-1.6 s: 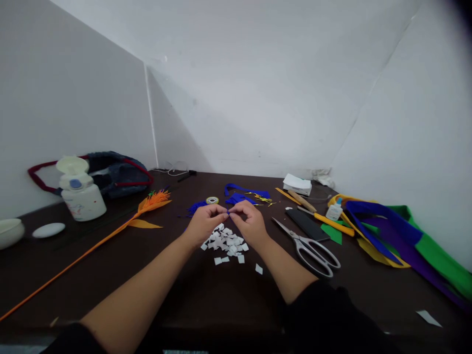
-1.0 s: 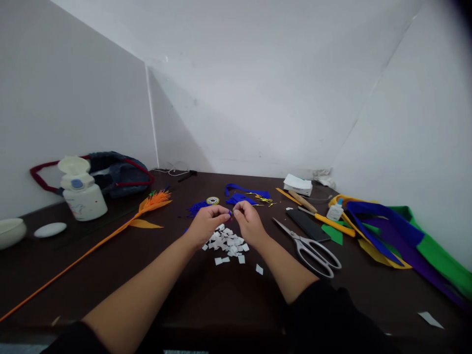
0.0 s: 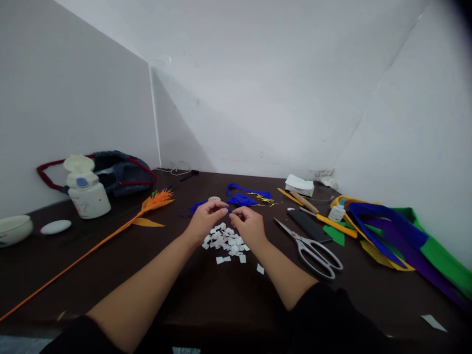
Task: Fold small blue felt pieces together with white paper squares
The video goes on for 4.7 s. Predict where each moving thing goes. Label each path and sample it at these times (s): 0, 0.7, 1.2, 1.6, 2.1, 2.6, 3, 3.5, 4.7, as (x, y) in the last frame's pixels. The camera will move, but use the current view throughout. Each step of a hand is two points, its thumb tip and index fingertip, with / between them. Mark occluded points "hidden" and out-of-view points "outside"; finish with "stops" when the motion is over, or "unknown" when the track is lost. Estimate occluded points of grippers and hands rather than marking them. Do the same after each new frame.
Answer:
small folded blue felt piece: (229, 211) (225, 213) (222, 212) (200, 206) (189, 212) hidden hidden hidden hidden
blue felt triangle: hidden hidden hidden (193, 233) (193, 233) (193, 233) (191, 234) (205, 232) (227, 223)
blue felt triangle: hidden hidden hidden (193, 234) (193, 234) (193, 234) (190, 235) (204, 234) (224, 225)
left hand: (227, 212)/(228, 209) (223, 213)/(224, 217) (222, 214)/(225, 213) (203, 206)/(202, 205) (187, 212)/(188, 211) (198, 216)/(199, 216) (198, 232)/(200, 226) (212, 224)/(209, 223) (225, 220)/(222, 221)
right hand: (232, 216)/(231, 218) (232, 221)/(231, 223) (232, 219)/(233, 221) (236, 215)/(237, 217) (240, 216)/(240, 217) (244, 228)/(236, 226) (251, 228)/(244, 232) (232, 231)/(227, 228) (229, 220)/(232, 220)

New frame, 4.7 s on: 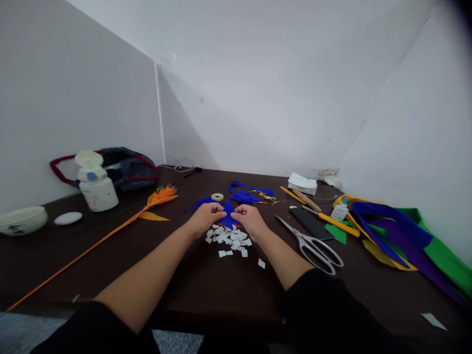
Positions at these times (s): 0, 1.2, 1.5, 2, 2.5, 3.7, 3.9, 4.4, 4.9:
blue felt triangle: (229, 217) (243, 225) (243, 225) (234, 220) (223, 215) (227, 211) (225, 210) (228, 209) (229, 209)
blue felt triangle: (226, 219) (200, 223) (200, 227) hidden hidden hidden hidden hidden hidden
left hand: (228, 215)/(224, 216) (206, 210)/(204, 211) (216, 209)/(214, 211) (232, 218)/(231, 208) (224, 212)/(218, 214) (227, 208)/(225, 209) stops
right hand: (231, 214)/(234, 215) (254, 209)/(257, 216) (251, 207)/(253, 212) (240, 216)/(232, 209) (245, 221)/(240, 220) (234, 222)/(235, 220) (237, 222)/(237, 221) (238, 216)/(239, 216) (235, 214)/(236, 213)

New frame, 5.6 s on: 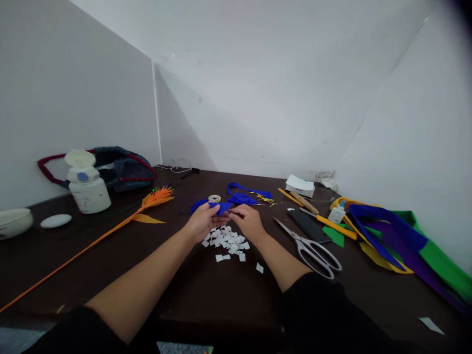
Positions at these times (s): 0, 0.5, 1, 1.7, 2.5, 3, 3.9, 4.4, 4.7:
right hand: (232, 215)/(229, 213) (233, 213)/(229, 212) (234, 216)/(231, 214) (233, 212)/(230, 212) (241, 205)/(241, 214) (235, 210)/(233, 214) (231, 212)/(230, 212) stops

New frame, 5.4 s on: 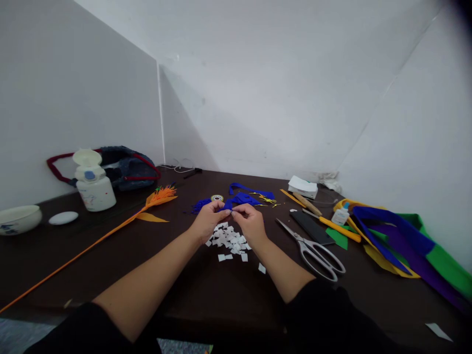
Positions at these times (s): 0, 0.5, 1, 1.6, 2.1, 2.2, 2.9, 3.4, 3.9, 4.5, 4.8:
left hand: (231, 212)/(227, 210) (231, 210)/(230, 212) (231, 210)/(229, 214) (232, 212)/(222, 220) (231, 211)/(231, 212) (231, 210)/(232, 212) (232, 210)/(229, 215) (231, 211)/(228, 217) stops

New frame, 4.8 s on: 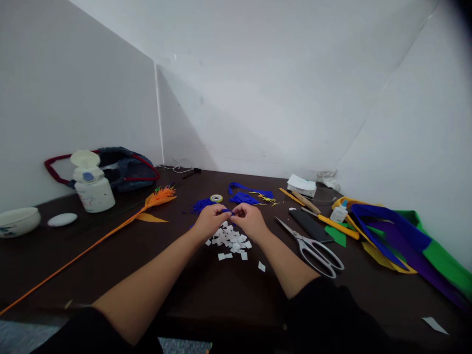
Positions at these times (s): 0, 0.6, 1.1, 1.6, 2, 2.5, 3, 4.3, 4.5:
left hand: (231, 213)/(229, 219) (229, 211)/(228, 215) (229, 215)/(230, 217) (232, 215)/(231, 218) (225, 209)/(224, 212) (223, 205)/(222, 209) (229, 216)/(228, 218) stops
right hand: (232, 218)/(233, 215) (234, 212)/(229, 211) (235, 214)/(234, 213) (234, 216)/(232, 215) (241, 209)/(240, 203) (234, 214)/(231, 213) (232, 217)/(230, 216) stops

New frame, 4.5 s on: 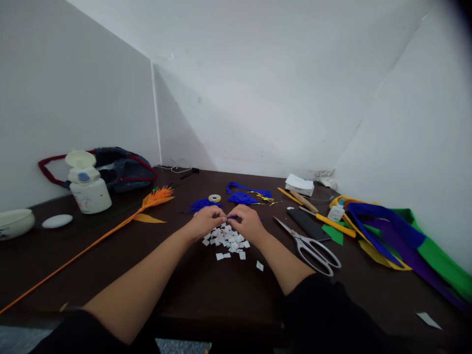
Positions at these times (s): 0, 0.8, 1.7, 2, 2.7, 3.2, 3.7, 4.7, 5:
left hand: (226, 219)/(225, 221) (226, 218)/(225, 219) (230, 214)/(227, 215) (229, 215)/(228, 215) (234, 218)/(232, 222) (235, 217)/(233, 225) stops
right hand: (230, 219)/(227, 220) (232, 217)/(230, 216) (232, 208)/(229, 207) (235, 207)/(235, 213) (238, 204)/(242, 211) (234, 207)/(242, 214) (236, 207)/(241, 214) (237, 204)/(248, 214) (238, 203)/(236, 209)

